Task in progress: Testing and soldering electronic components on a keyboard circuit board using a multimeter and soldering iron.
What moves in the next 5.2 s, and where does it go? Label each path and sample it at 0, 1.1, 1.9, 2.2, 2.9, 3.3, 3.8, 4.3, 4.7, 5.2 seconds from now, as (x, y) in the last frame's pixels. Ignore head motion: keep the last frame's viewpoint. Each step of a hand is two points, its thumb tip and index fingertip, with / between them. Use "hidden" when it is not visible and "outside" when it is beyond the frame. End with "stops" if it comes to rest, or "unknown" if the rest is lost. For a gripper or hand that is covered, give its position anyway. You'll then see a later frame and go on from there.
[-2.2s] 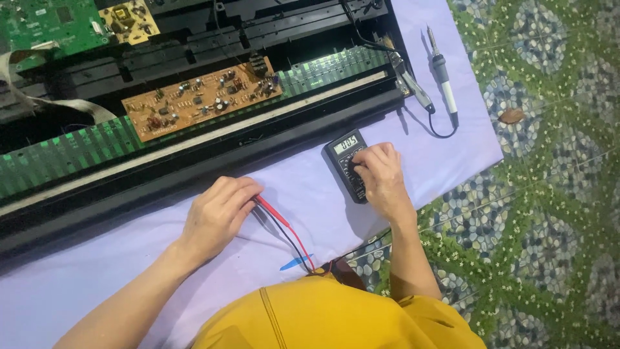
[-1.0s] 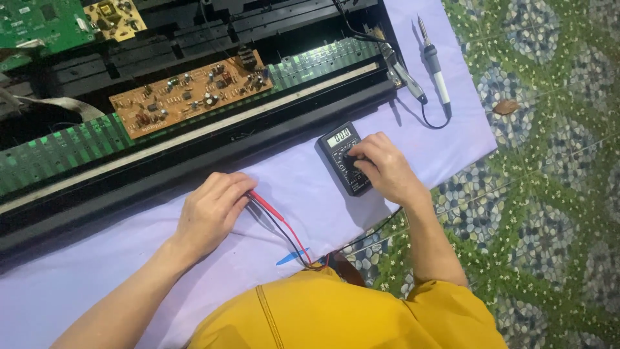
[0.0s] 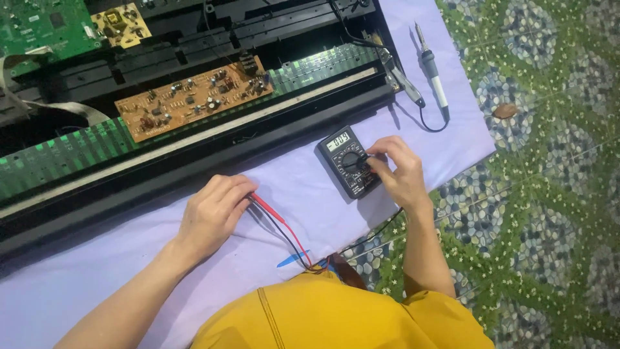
black multimeter probe: (262, 207) (262, 210) (261, 210) (261, 209) (262, 209) (262, 210) (262, 210) (260, 210) (255, 201) (228, 183)
left hand: (252, 196)/(255, 186) (252, 198)/(255, 188) (252, 196)/(254, 188) (251, 198)/(255, 188) (252, 198)/(255, 188) (252, 197)/(255, 188) (253, 198)/(256, 187) (251, 196)/(254, 187) (249, 193)/(252, 178) (225, 202)/(226, 192)
right hand: (367, 158)/(366, 153) (352, 162)/(350, 162) (351, 163)/(348, 161) (352, 163)/(348, 161) (352, 164)/(349, 162) (352, 163)/(349, 162) (354, 162)/(349, 161) (353, 159)/(349, 154) (245, 234)/(237, 170) (242, 215)/(228, 176)

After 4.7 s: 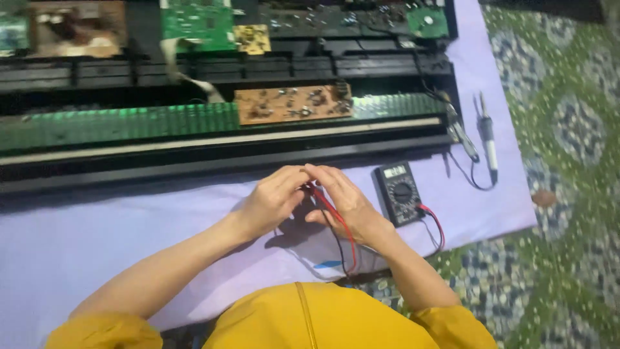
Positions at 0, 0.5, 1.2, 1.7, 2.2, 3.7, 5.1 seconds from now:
red multimeter probe: (325, 203) (320, 191) (302, 115) (290, 128) (286, 132) (284, 127) (314, 78)
black multimeter probe: (313, 195) (294, 175) (200, 122) (212, 117) (217, 119) (217, 122) (187, 83)
left hand: (309, 187)/(314, 175) (288, 191)/(290, 183) (207, 125)/(204, 122) (209, 128)/(218, 124) (219, 131)/(221, 127) (221, 133)/(220, 128) (202, 78)/(205, 75)
right hand: (304, 219)/(307, 165) (301, 204)/(295, 169) (288, 116)/(290, 101) (278, 121)/(278, 119) (275, 128)/(276, 123) (273, 126)/(273, 119) (311, 80)/(310, 74)

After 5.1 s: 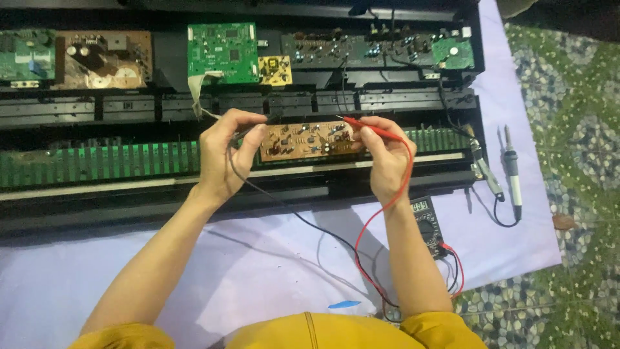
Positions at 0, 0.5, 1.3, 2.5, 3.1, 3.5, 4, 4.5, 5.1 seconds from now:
red multimeter probe: (366, 126) (389, 105) (368, 113) (352, 118) (349, 119) stops
black multimeter probe: (248, 128) (258, 113) (262, 121) (270, 123) (269, 125) (267, 125) (263, 127) (259, 124) (258, 125)
left hand: (263, 124)/(265, 121) (259, 105)/(264, 108) (262, 114)/(266, 115) (269, 120)/(273, 120) (267, 119)/(272, 119) (266, 118)/(270, 120) (265, 119)/(269, 125) (254, 114)/(260, 120) (255, 115)/(260, 120)
right hand: (363, 128)/(362, 121) (401, 89)/(392, 103) (372, 98)/(365, 108) (352, 102)/(347, 117) stops

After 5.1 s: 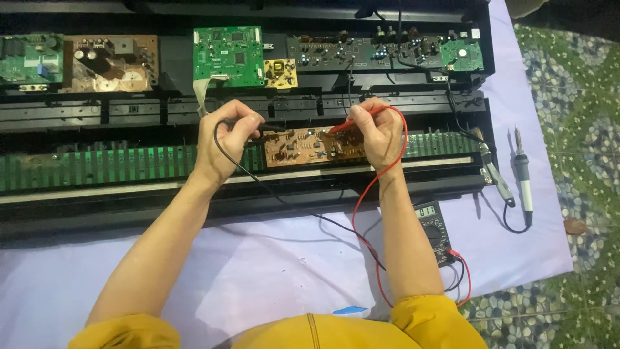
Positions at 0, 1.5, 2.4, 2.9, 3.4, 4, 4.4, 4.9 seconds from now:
black multimeter probe: (262, 127) (262, 128) (264, 128) (247, 128) (250, 135) (250, 137) (247, 136) (241, 131)
left hand: (259, 117)/(264, 122) (256, 118)/(262, 124) (258, 118)/(265, 124) (242, 113)/(248, 124) (247, 118)/(251, 133) (249, 120)/(252, 135) (244, 119)/(248, 135) (233, 116)/(240, 130)

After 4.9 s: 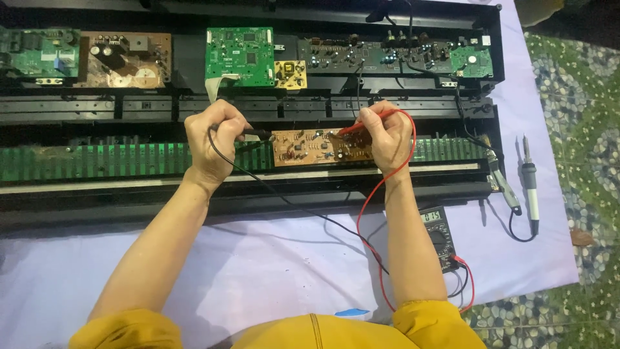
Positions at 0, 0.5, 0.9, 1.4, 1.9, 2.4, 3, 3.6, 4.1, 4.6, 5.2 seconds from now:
black multimeter probe: (249, 131) (253, 134) (260, 139) (262, 134) (269, 129) (277, 139) (272, 135) (272, 135) (278, 140) (270, 136) (272, 138)
left hand: (242, 116)/(248, 130) (248, 120)/(252, 134) (263, 124)/(265, 138) (269, 121)/(270, 133) (272, 123)/(271, 127) (291, 135)/(287, 140) (285, 132)/(281, 139) (284, 132)/(280, 140) (291, 139)/(286, 144) (279, 132)/(277, 140) (284, 132)/(279, 141)

